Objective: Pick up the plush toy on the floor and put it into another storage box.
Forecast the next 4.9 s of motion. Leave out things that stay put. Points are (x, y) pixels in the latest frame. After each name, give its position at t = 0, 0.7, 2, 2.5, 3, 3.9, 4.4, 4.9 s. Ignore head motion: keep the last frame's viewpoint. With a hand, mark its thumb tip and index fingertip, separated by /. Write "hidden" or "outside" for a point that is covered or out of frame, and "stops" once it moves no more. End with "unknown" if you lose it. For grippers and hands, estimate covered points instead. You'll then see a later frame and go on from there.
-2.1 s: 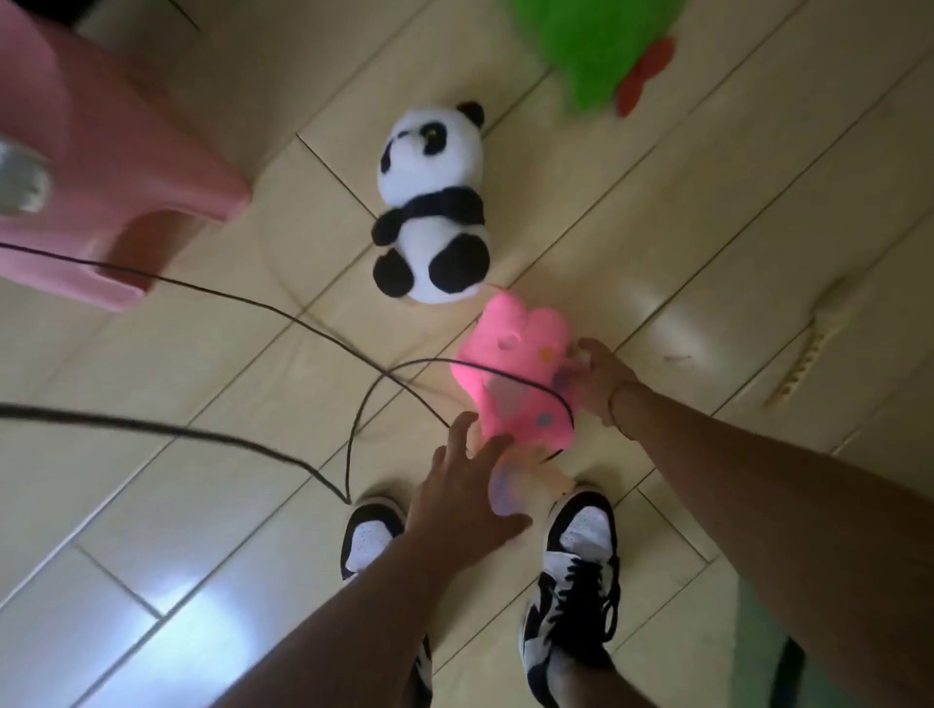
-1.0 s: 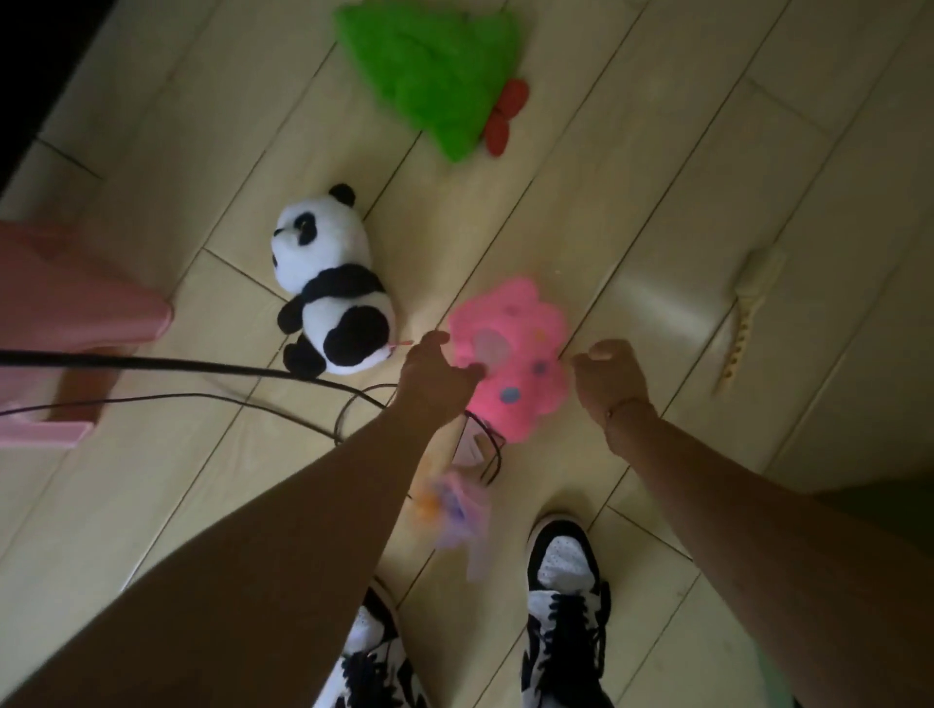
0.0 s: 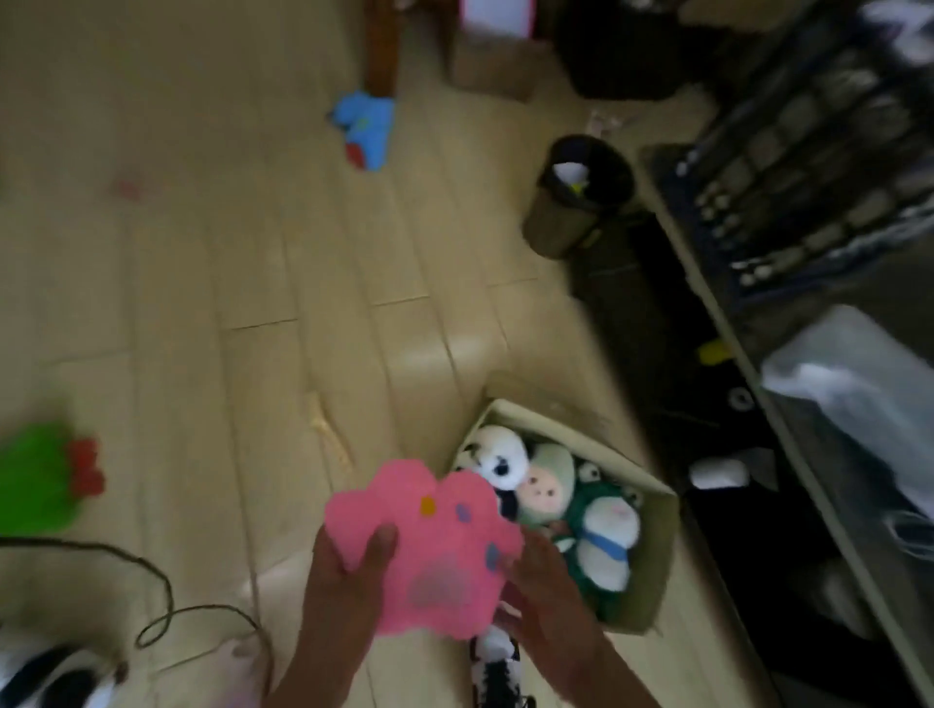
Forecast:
pink plush toy: (426, 552) (552, 504) hidden hidden hidden hidden (526, 544) (526, 544)
panda plush toy: (51, 674) (51, 674) (51, 674) (51, 674) (37, 675) (168, 547) (365, 500) (573, 527)
left hand: (413, 519)/(387, 512) (539, 553)/(528, 517) unknown
right hand: (484, 561)/(486, 536) (567, 500)/(578, 483) unknown

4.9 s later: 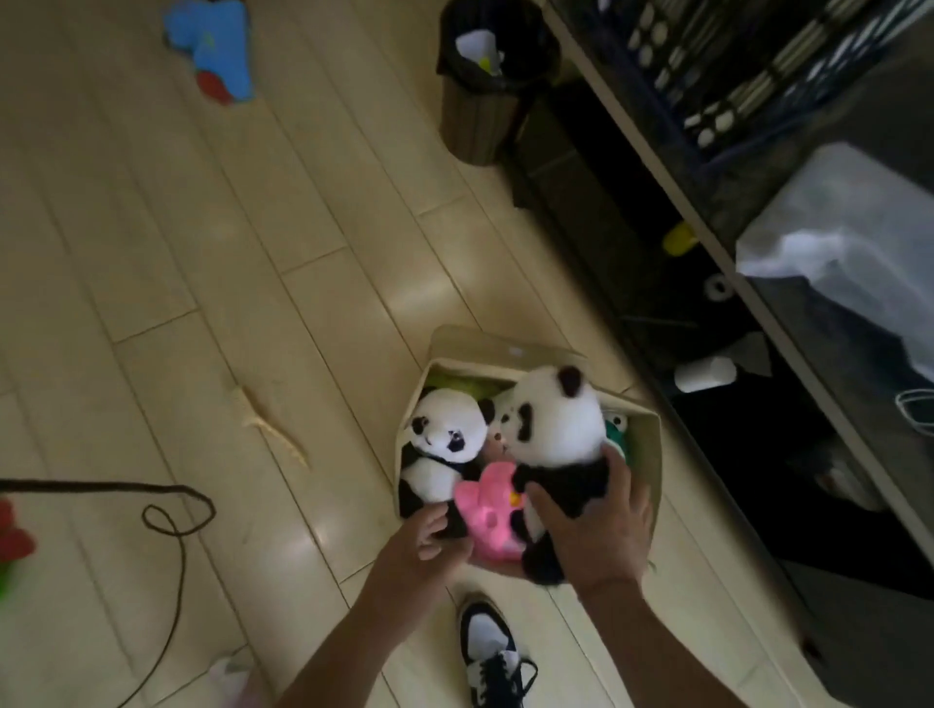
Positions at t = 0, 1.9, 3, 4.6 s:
panda plush toy: (559, 464) hidden hidden (530, 409)
green Christmas tree plush: (10, 547) (10, 547) (46, 571) (393, 537)
left hand: (481, 540)/(464, 505) outside outside (366, 606)/(370, 513)
right hand: (531, 490)/(594, 445) outside outside (384, 611)/(407, 513)

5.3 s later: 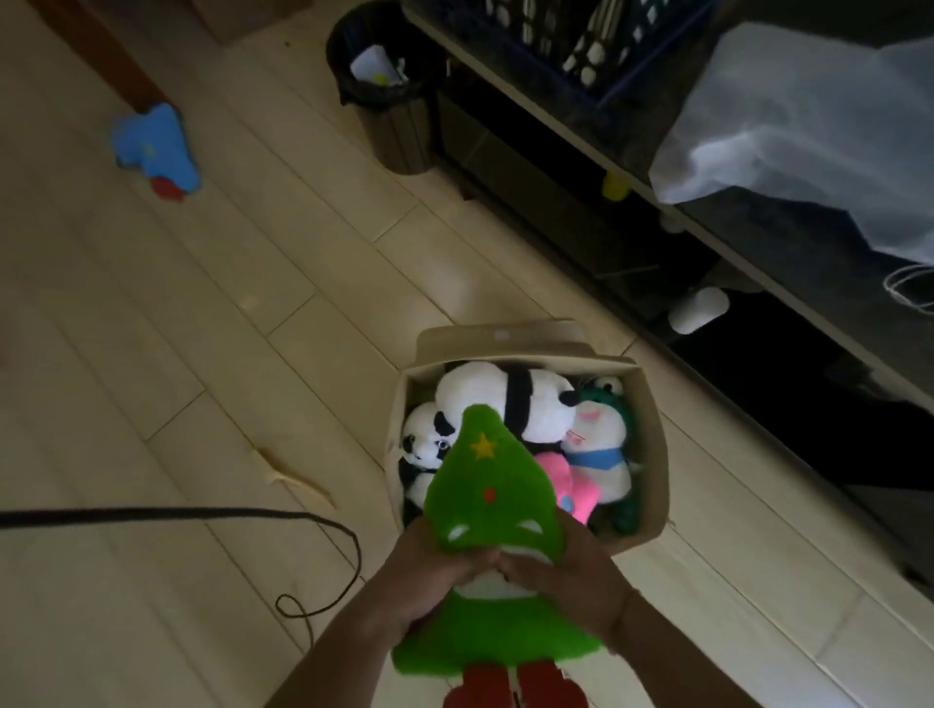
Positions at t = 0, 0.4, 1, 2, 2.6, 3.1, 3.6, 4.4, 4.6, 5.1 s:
green Christmas tree plush: (492, 547) (455, 483) (448, 474) hidden (455, 483) stops
purple and orange feather toy: hidden hidden hidden outside (532, 599) (638, 366) stops
left hand: (509, 554)/(503, 519) (443, 501)/(400, 444) (463, 526)/(437, 470) outside outside/(493, 663) (531, 620)/(544, 589) outside outside outside outside
right hand: (497, 569)/(501, 509) (515, 458)/(551, 430) (456, 487)/(457, 441) outside (546, 618)/(525, 616) (653, 575)/(660, 545) outside outside outside outside

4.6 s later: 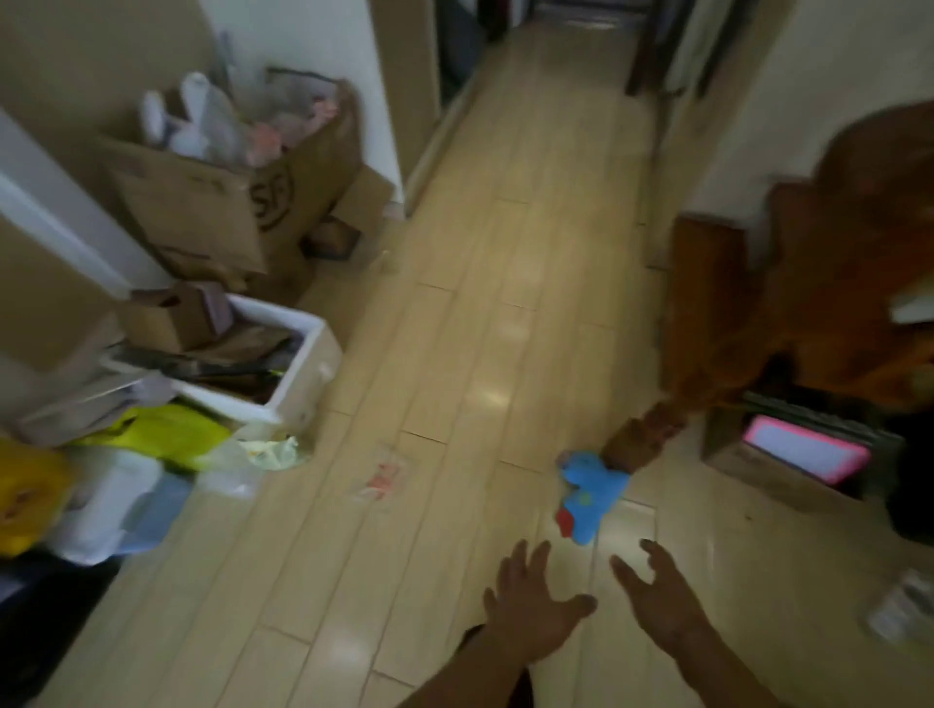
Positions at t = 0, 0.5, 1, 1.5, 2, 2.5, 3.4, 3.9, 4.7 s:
blue dinosaur plush: (590, 493) (590, 493) (589, 495) (475, 480) (170, 611) outside outside outside outside
left hand: (609, 594)/(544, 534) (596, 460)/(552, 440) (580, 505)/(552, 500) (466, 437)/(458, 444) (54, 640)/(82, 619) outside unknown
right hand: (609, 559)/(637, 542) (610, 472)/(626, 470) (576, 487)/(591, 497) (465, 446)/(472, 458) (20, 621)/(25, 549) outside unknown

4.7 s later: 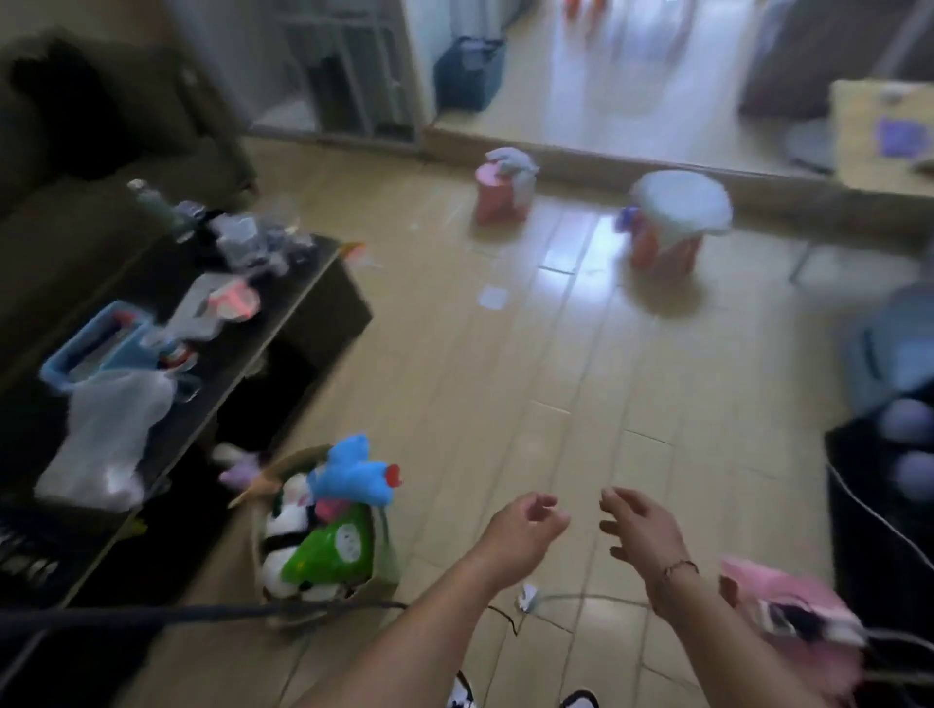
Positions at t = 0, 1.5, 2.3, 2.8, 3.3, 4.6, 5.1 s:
blue dinosaur plush: (352, 476) (352, 476) (352, 476) (352, 476) (368, 418) (280, 483) (275, 457)
left hand: (570, 517)/(562, 504) outside (234, 420)/(229, 444) (394, 448)/(383, 447) (415, 439)/(402, 445) (261, 650)/(279, 635) (246, 618)/(243, 626)
right hand: (604, 493)/(603, 493) outside (280, 395)/(275, 394) (409, 437)/(420, 434) (397, 427)/(391, 416) (307, 493)/(279, 491) (251, 495)/(246, 493)

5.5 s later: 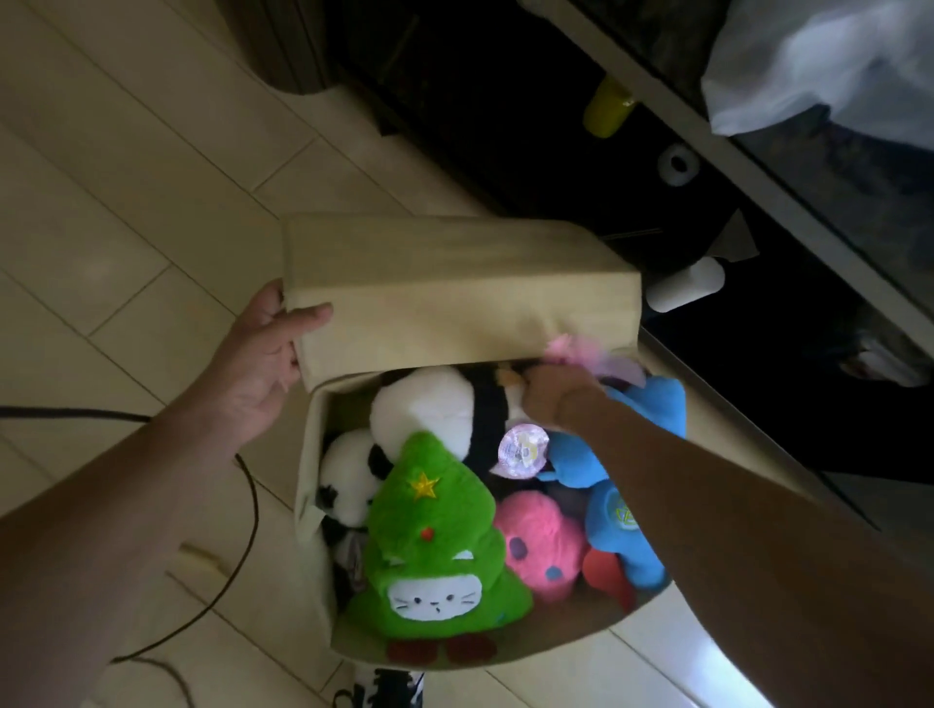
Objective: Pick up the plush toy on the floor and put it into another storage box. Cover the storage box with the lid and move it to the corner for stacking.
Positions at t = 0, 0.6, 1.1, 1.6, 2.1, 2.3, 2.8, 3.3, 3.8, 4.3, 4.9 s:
purple and orange feather toy: (572, 358) (586, 451) hidden hidden hidden hidden hidden hidden hidden hidden hidden
blue dinosaur plush: (625, 482) (625, 482) (625, 482) (625, 482) (625, 482) (625, 482) (625, 482) (692, 430) (703, 448) (754, 507) (757, 496)
green fabric storage box with lid: (482, 474) (512, 591) (499, 531) (514, 512) (520, 506) (508, 510) (497, 519) (503, 516) (512, 521) (545, 553) (558, 544)
left hand: (326, 314)/(326, 280) (16, 331)/(365, 367) (427, 554)/(400, 536) (451, 550)/(392, 469) (401, 520)/(324, 437) (412, 543)/(346, 444) (411, 509)/(324, 452) (424, 516)/(351, 439) (424, 535)/(359, 452) (476, 559)/(426, 461) (478, 536)/(448, 492)
right hand: (527, 387)/(527, 377) (880, 329)/(733, 346) (664, 606)/(677, 592) (703, 482)/(730, 448) (660, 474)/(653, 447) (641, 469)/(664, 450) (638, 502)/(682, 454) (651, 499)/(688, 444) (652, 514)/(684, 451) (715, 579)/(739, 513) (720, 555)/(718, 527)

